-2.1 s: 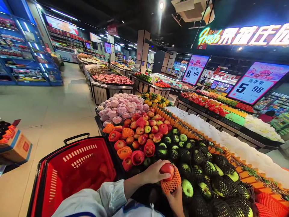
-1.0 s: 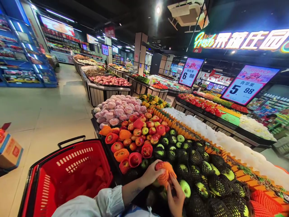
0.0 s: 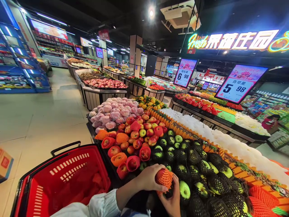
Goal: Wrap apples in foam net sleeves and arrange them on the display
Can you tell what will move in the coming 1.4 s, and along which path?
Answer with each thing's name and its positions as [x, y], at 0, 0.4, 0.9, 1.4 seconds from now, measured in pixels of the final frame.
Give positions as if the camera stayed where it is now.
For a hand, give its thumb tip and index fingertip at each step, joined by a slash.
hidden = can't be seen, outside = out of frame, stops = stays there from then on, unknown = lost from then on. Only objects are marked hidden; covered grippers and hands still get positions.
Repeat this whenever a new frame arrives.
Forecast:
red apple: [163, 178] [162, 178] [163, 180] [153, 148]
orange foam net sleeve: [165, 179] [164, 180] [166, 181] [155, 148]
left hand: [167, 193]/[167, 172] [167, 189]/[167, 170] [166, 198]/[168, 168] [157, 155]/[153, 144]
right hand: [160, 188]/[170, 175] [160, 187]/[168, 175] [162, 190]/[172, 178] [166, 184]/[174, 174]

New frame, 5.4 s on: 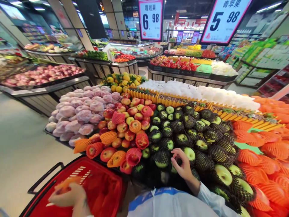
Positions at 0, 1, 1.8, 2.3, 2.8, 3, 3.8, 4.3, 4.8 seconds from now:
yellow-red apple: [145, 125] [145, 125] [145, 125] [145, 125] [145, 125] [145, 125] [144, 124] [168, 159] [170, 166]
orange foam net sleeve: [68, 184] [167, 157] [176, 157] [177, 156] [175, 155] [176, 155] [175, 155] [178, 159] [180, 159]
left hand: [77, 182]/[62, 182] [171, 167]/[165, 160] [175, 172]/[176, 174] [178, 171]/[178, 171] [143, 127]/[142, 124] [147, 128]/[147, 122] [143, 121]/[139, 115] [170, 152]/[164, 142] [181, 177]/[171, 153]
right hand: [172, 157]/[171, 154] [171, 163]/[169, 158] [178, 155]/[178, 160] [182, 151]/[170, 150] [172, 159]/[174, 142] [170, 159]/[175, 141] [171, 159]/[175, 141] [170, 163]/[173, 150] [169, 166]/[173, 151]

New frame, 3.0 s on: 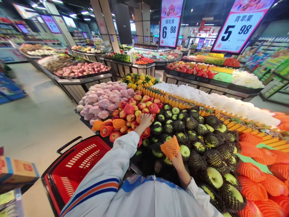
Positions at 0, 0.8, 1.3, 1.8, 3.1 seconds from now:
yellow-red apple: [150, 118] [149, 113] [164, 141] [165, 149] [169, 143]
left hand: [151, 122]/[152, 117] [148, 114]/[146, 109] [165, 141]/[163, 134] [170, 163]/[166, 144] [170, 153]/[165, 153]
right hand: [165, 149]/[173, 136] [165, 149]/[173, 136] [164, 153]/[169, 143] [163, 156]/[169, 144] [168, 152]/[172, 148]

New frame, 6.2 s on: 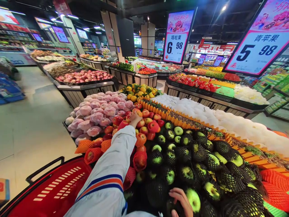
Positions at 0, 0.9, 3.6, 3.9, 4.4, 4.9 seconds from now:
orange foam net sleeve: hidden hidden [150, 183] [165, 197] [168, 198] [168, 191]
pink-red foam net sleeve: hidden hidden [141, 208] outside [153, 212] [153, 211]

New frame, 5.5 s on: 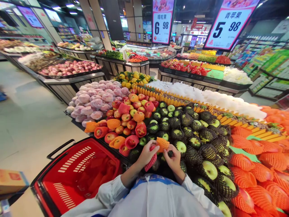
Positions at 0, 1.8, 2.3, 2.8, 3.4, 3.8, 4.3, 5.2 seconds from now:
red apple: [131, 124] [130, 123] [128, 122] [153, 135] [159, 142] [160, 145] stops
orange foam net sleeve: [162, 145] [163, 144] [165, 144] [163, 147] [167, 149] stops
pink-red foam net sleeve: [151, 161] [128, 129] [120, 132] [140, 150] [150, 159] [152, 161] [151, 163] [150, 163]
left hand: [158, 147]/[157, 144] [132, 121]/[128, 125] [124, 117]/[128, 125] [154, 136]/[152, 133] [161, 142]/[156, 141] [164, 149]/[162, 142] [161, 144]/[157, 147] [163, 145]/[161, 148]
right hand: [165, 150]/[167, 155] [166, 147]/[165, 151] [167, 147]/[163, 144] [161, 151]/[161, 150] [159, 152]/[163, 143] [158, 152]/[162, 144] [159, 156]/[162, 143] [163, 153]/[167, 143]

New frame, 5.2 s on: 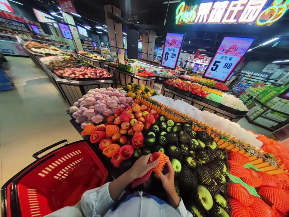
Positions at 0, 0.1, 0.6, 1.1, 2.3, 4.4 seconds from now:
left hand: [159, 160]/[156, 163] [160, 164]/[158, 159] [159, 160]/[157, 152] [160, 167]/[156, 150] [160, 166]/[158, 154] [155, 104]/[157, 100]
right hand: [157, 169]/[162, 158] [158, 168]/[163, 159] [166, 166]/[166, 158] [169, 164]/[168, 159] [161, 172]/[166, 155] unknown

